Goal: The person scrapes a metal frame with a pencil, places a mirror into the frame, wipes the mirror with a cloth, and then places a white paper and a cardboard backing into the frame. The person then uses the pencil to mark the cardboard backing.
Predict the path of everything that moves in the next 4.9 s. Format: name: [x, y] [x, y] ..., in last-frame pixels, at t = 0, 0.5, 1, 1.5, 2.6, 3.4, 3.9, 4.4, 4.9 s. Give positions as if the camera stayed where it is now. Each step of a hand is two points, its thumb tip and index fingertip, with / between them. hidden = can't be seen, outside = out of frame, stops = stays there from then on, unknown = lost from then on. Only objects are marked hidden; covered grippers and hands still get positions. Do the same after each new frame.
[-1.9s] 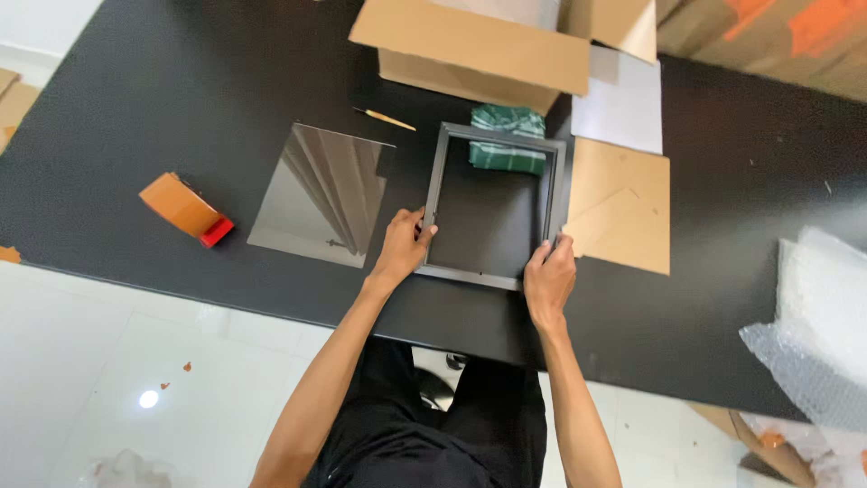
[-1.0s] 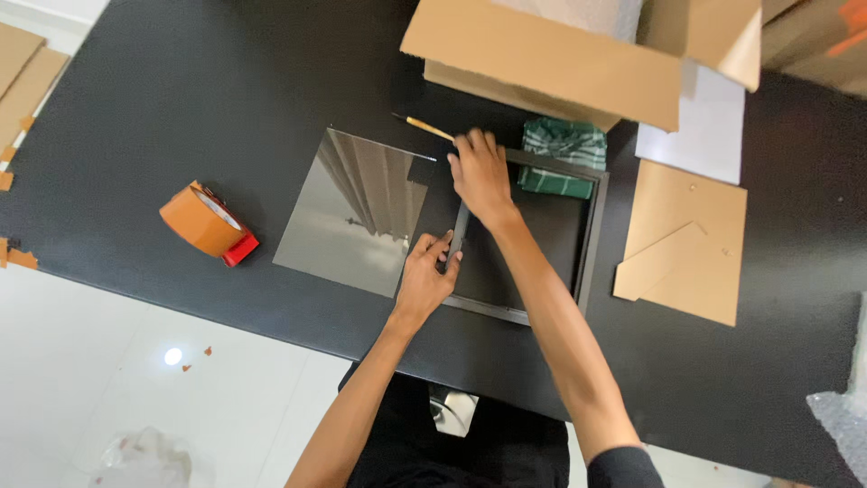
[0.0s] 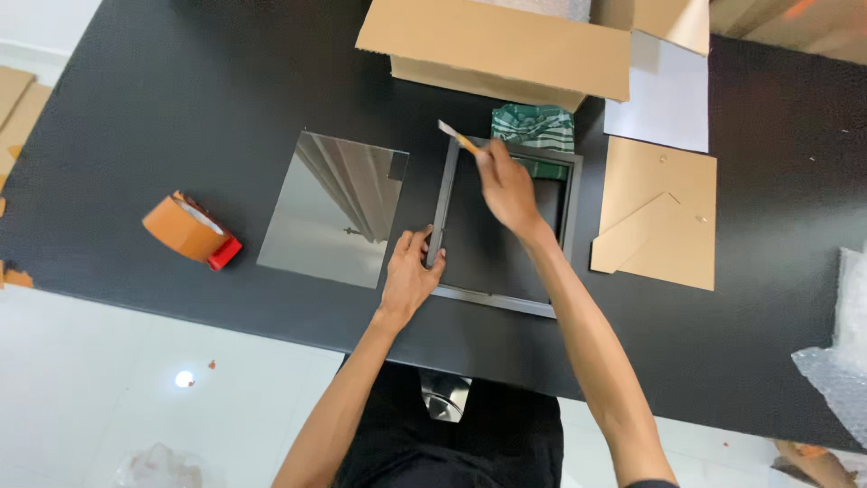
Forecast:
gray picture frame: [504, 226] [504, 242] [503, 239] [503, 238] [499, 244] stops
yellow-handled craft knife: [465, 142] [490, 252] [476, 250] [570, 217] [537, 221] [461, 250] [457, 254] [454, 258] [449, 249]
left hand: [440, 254]/[431, 231] [440, 275]/[432, 250] [439, 274]/[430, 250] [436, 268]/[426, 259] [433, 269]/[426, 247] [432, 274]/[423, 267] stops
right hand: [483, 162]/[480, 168] [507, 257]/[494, 256] [485, 256]/[479, 253] [561, 229]/[579, 226] [547, 234]/[547, 225] [472, 260]/[463, 249] [464, 263]/[460, 254] stops

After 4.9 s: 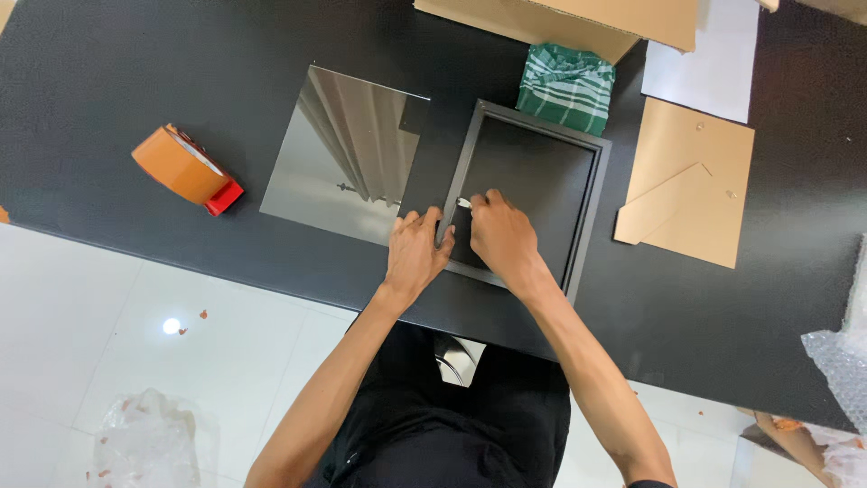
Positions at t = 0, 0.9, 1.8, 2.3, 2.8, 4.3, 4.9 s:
yellow-handled craft knife: [470, 205] hidden [499, 204] [500, 188] [503, 188] [507, 200] [525, 268]
left hand: [451, 230]/[441, 222] [445, 232]/[437, 221] [453, 229]/[438, 223] [455, 229]/[441, 213] [455, 227]/[446, 212] [447, 223]/[444, 212] [477, 268]/[469, 258]
right hand: [479, 219]/[478, 211] [452, 221]/[454, 209] [479, 207]/[478, 208] [485, 197]/[479, 203] [491, 194]/[484, 202] [487, 202]/[484, 210] [534, 262]/[524, 253]

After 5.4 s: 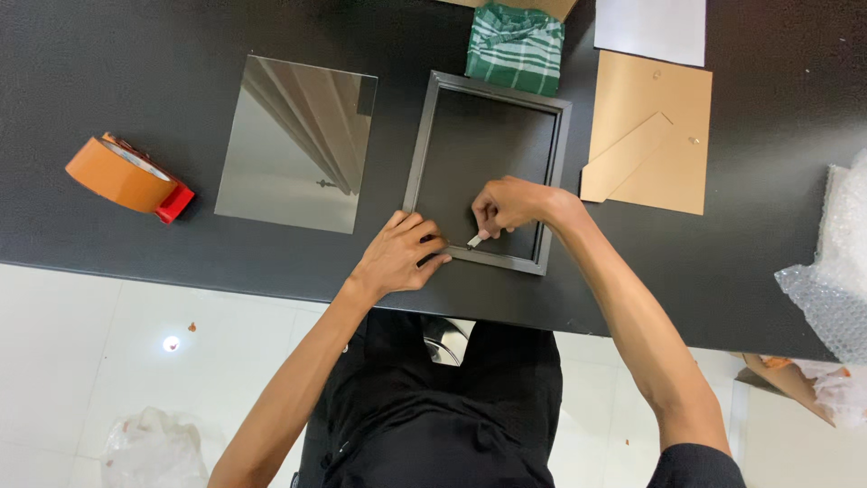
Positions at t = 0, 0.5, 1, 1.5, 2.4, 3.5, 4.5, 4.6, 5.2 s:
gray picture frame: [486, 172] [489, 170] [488, 170] [488, 168] [491, 170] [482, 148] [480, 174] stops
yellow-handled craft knife: [481, 237] [472, 241] hidden hidden hidden hidden [417, 88] [406, 68] [325, 19]
left hand: [449, 257]/[439, 252] [447, 253]/[438, 253] [450, 253]/[437, 253] [450, 253]/[435, 253] [449, 253]/[436, 249] [453, 246]/[442, 241] [402, 234]/[406, 251] [399, 238]/[403, 255] [395, 241]/[400, 247]
right hand: [480, 238]/[486, 235] [476, 243]/[482, 238] [478, 261]/[479, 257] [486, 246]/[495, 244] [479, 268]/[476, 252] [476, 296]/[470, 289] [427, 104]/[422, 81] [411, 80]/[411, 65] [346, 44]/[342, 31]

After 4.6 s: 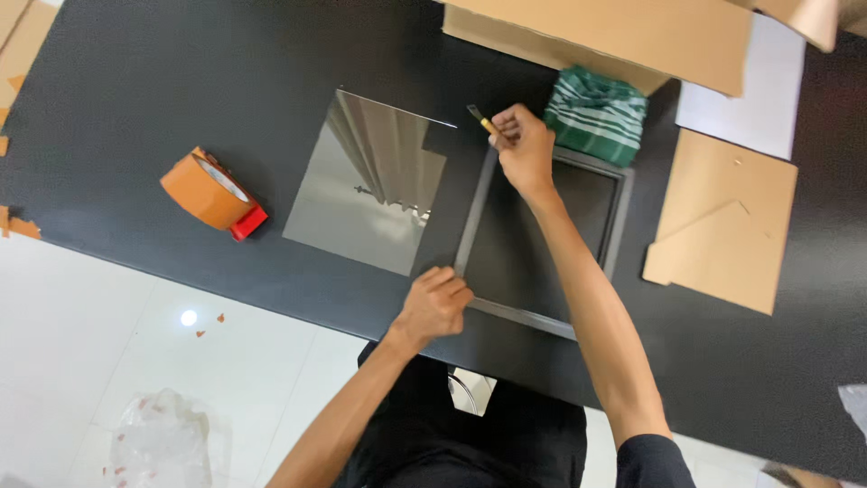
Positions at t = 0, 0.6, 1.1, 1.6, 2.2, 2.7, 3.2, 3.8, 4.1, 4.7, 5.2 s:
yellow-handled craft knife: [489, 126] [420, 71] [424, 81] stops
reflective glass pane: [370, 180] [370, 180] [370, 180] [375, 185] [379, 194] [379, 193] [363, 206] [569, 245] [590, 242] [569, 235] [559, 238]
left hand: [457, 291]/[457, 307] [450, 291]/[454, 299] [424, 269]/[436, 275] [331, 201]/[319, 176] [314, 192]/[308, 177] [308, 182]/[309, 183] [296, 200]/[306, 202] [449, 206]/[456, 204] [473, 237]/[478, 225] [478, 239]/[484, 225] [478, 240]/[485, 225]
right hand: [491, 136]/[494, 122] [432, 92]/[431, 81] [452, 147]/[454, 129] [439, 123]/[450, 97] [417, 214]/[440, 192] [442, 202]/[457, 190] [432, 223]/[451, 207] [637, 258]/[630, 251] [656, 260]/[653, 257] [638, 247]/[629, 244] [626, 247]/[617, 245]

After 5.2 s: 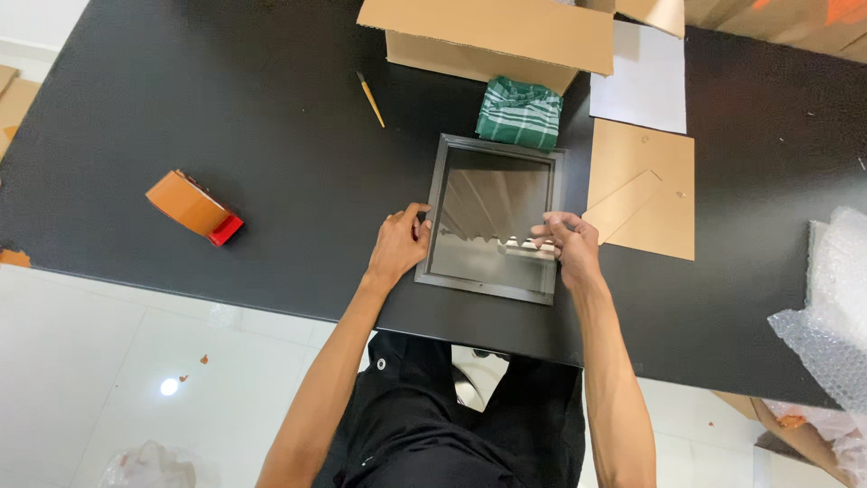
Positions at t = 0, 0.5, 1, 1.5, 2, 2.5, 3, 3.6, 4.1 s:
right hand: [552, 215]/[546, 216] [548, 216]/[543, 217] [547, 214]/[543, 216] [546, 215]/[542, 216] [537, 219]/[535, 224] [538, 224]/[545, 242] [528, 231]/[550, 239] [532, 162]/[545, 156] [502, 123]/[518, 86]

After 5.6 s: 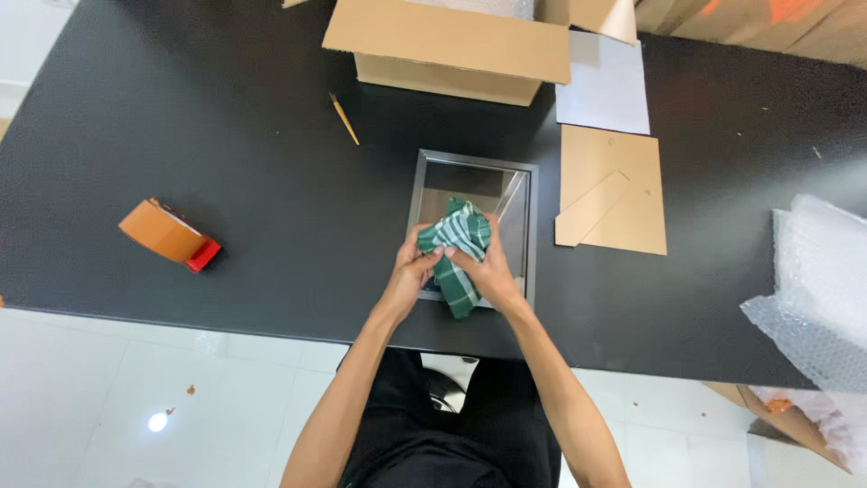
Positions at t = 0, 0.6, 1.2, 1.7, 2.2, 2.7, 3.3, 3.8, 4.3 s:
green checked cloth: [457, 251] [516, 198] [525, 197] [528, 199] [491, 182] [431, 178] [437, 217] [441, 229] [440, 257]
left hand: [438, 248]/[439, 230] [406, 246]/[406, 225] [409, 247]/[408, 223] unknown
right hand: [436, 248]/[472, 213] [520, 203]/[528, 181] [529, 198]/[538, 176] [529, 206]/[540, 183] [494, 182]/[508, 161] [431, 181]/[441, 154] [436, 215]/[437, 189] [436, 226]/[438, 206] [439, 254]/[439, 230]

